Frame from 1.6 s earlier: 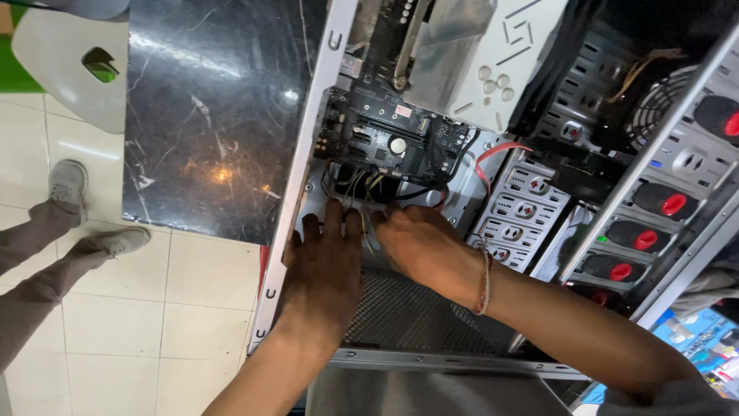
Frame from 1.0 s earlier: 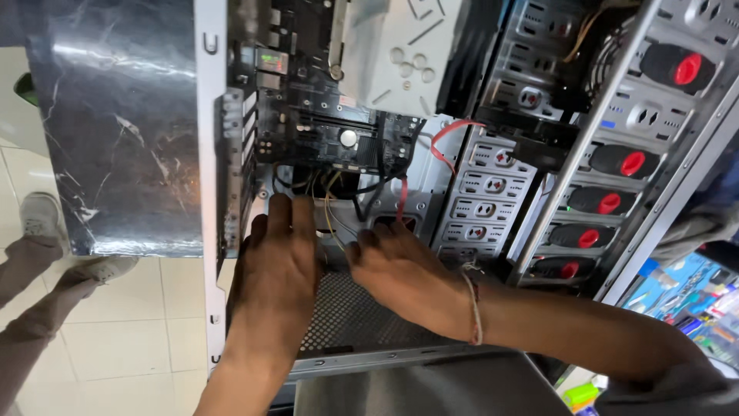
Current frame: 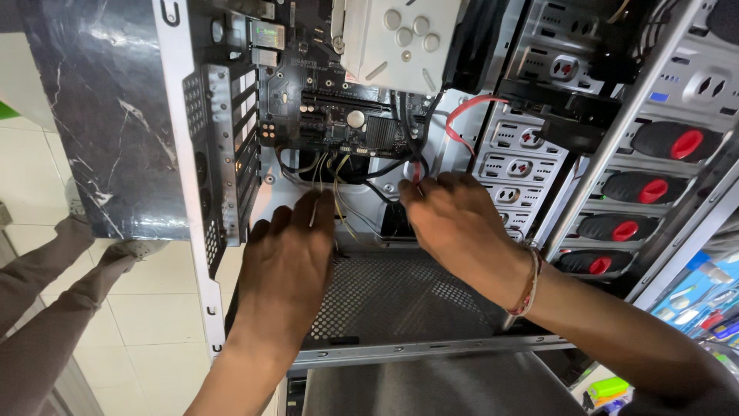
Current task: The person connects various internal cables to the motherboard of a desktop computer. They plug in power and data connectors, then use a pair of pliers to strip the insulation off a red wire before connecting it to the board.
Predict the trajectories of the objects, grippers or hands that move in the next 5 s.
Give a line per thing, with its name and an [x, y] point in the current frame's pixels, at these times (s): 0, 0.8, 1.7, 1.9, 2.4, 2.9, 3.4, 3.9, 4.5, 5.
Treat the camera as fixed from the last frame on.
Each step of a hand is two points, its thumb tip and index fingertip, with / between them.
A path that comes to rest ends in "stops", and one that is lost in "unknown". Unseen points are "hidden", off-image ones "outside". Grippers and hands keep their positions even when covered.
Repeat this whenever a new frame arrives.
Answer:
bundle of thin front-panel wires: [335, 199] [324, 183] [324, 183] [324, 183] [324, 183] [324, 183] [324, 183] [337, 194] [393, 220] [420, 226]
left hand: [314, 238]/[325, 195] [314, 233]/[325, 158] [315, 243]/[325, 166] [330, 239]/[351, 164] [348, 228]/[355, 158] [335, 253]/[357, 183] [329, 253]/[329, 214] [329, 242]/[326, 233] [364, 204]/[345, 215] [407, 217]/[388, 217]
right hand: [418, 205]/[408, 179] [429, 205]/[394, 154] [416, 216]/[410, 181] [412, 213]/[407, 178] [412, 216]/[410, 181] [404, 205]/[408, 189] [400, 223]/[389, 197] [397, 231]/[382, 214] [385, 215]/[387, 180] [409, 202]/[395, 189]

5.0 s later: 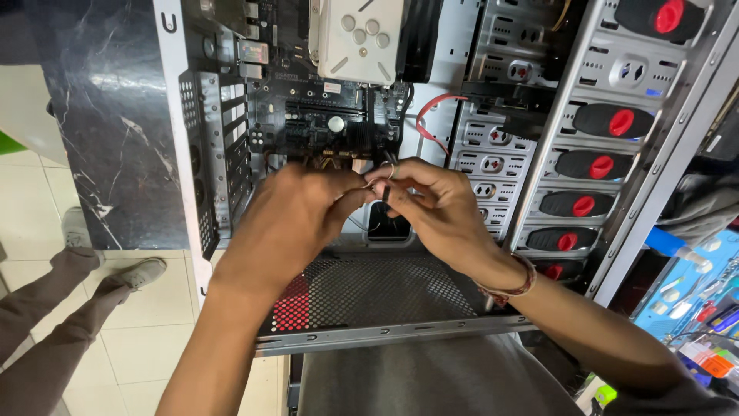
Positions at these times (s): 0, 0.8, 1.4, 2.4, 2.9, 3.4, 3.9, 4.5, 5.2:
bundle of thin front-panel wires: [374, 181] [366, 171] [337, 172] [318, 185] [316, 197] [309, 248] [321, 205] [323, 195] [318, 196]
left hand: [378, 199]/[364, 203] [360, 162]/[364, 170] [351, 168]/[340, 173] [323, 162]/[306, 163] [310, 155]/[296, 157] [293, 191]/[266, 144] [301, 201]/[291, 166] [294, 185]/[295, 194] [293, 195]/[295, 196]
right hand: [383, 189]/[370, 179] [378, 182]/[371, 178] [345, 252]/[344, 255] [341, 211]/[330, 209] [349, 208]/[313, 211] [346, 239]/[309, 229] [337, 189]/[338, 175] [341, 180]/[347, 186] [338, 176]/[350, 184]

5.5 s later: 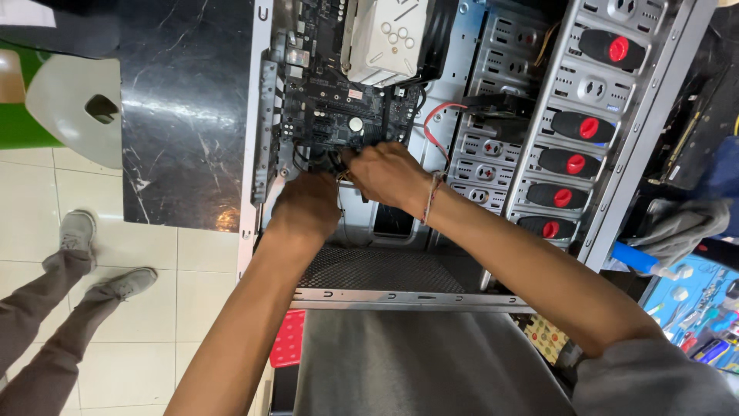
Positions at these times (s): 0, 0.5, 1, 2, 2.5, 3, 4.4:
bundle of thin front-panel wires: [343, 180] [347, 166] [354, 156] [366, 160] [360, 157] [355, 161] [379, 148]
left hand: [322, 197]/[322, 203] [328, 208]/[327, 193] [336, 168]/[342, 157] [345, 170]/[351, 172] [326, 176]/[331, 164] [330, 177]/[332, 165] [381, 165]/[350, 126]
right hand: [359, 170]/[369, 182] [362, 178]/[369, 174] [372, 169]/[373, 177] [370, 167]/[370, 168] [372, 167]/[390, 179] [374, 171]/[375, 169] [399, 170]/[402, 176]

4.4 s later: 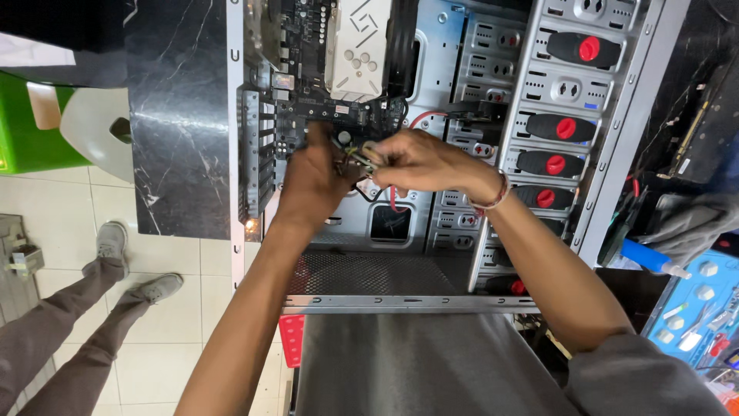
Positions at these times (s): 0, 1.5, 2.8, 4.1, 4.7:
bundle of thin front-panel wires: [360, 159] [367, 186] [361, 190] [358, 185] [354, 185]
left hand: [363, 176]/[334, 141] [357, 207]/[362, 176] [350, 179]/[353, 192] [348, 179]/[357, 184] [335, 173]/[347, 182]
right hand: [380, 180]/[384, 185] [358, 201]/[358, 197] [366, 188]/[348, 213] [363, 191]/[346, 215] [362, 190]/[350, 189]

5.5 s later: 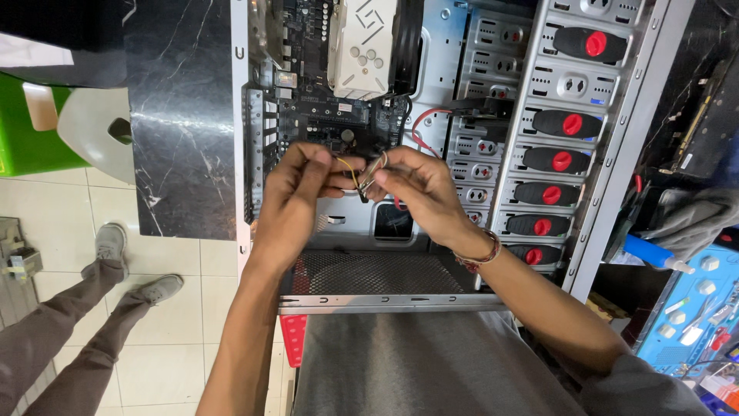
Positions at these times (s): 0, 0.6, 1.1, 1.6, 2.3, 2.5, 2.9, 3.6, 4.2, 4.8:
bundle of thin front-panel wires: [358, 173] [349, 174] [355, 170] [348, 171] [337, 176] [338, 175] [340, 176] [341, 179] [352, 185] [357, 165]
left hand: [323, 152]/[342, 160] [307, 147]/[290, 135] [340, 173]/[333, 144] [345, 181]/[329, 142] [332, 171]/[324, 140] [335, 172]/[325, 140] [340, 169]/[329, 142] [362, 197]/[327, 135] [359, 199]/[337, 149] [330, 161]/[340, 149]
right hand: [378, 178]/[368, 172] [399, 155]/[388, 152] [371, 184]/[364, 175] [372, 190]/[367, 172] [365, 193]/[348, 186] [362, 193]/[351, 185] [358, 193]/[349, 191] [364, 193]/[359, 193] [375, 195]/[375, 214] [413, 158]/[394, 161]

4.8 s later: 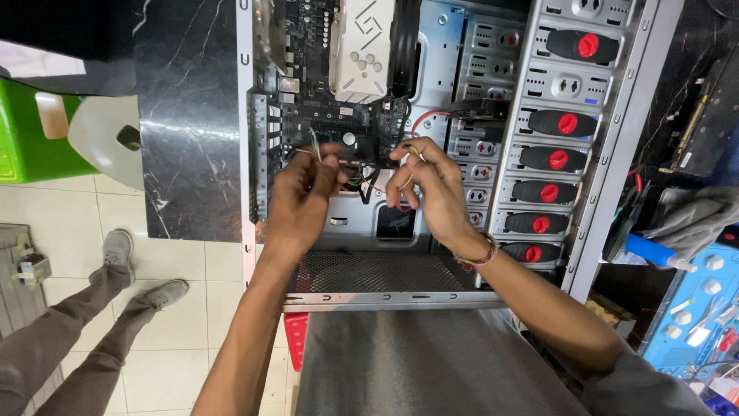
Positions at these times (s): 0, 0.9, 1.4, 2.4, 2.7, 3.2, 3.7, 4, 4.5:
bundle of thin front-panel wires: [358, 165] [364, 174] [351, 182] [355, 180] [349, 177] stops
left hand: [332, 162]/[342, 151] [365, 172]/[373, 177] [343, 170]/[347, 194] [351, 219]/[344, 222] [354, 218]/[343, 219] [359, 228]/[345, 231] [365, 231]/[347, 232] [361, 228]/[346, 230] [354, 230]/[342, 232]
right hand: [413, 158]/[394, 162] [383, 173]/[374, 207] [368, 190]/[360, 181] [372, 159]/[374, 164] [364, 160]/[370, 164] [359, 155]/[369, 164] [358, 155]/[369, 163] [359, 154]/[366, 161] [357, 157]/[363, 160]

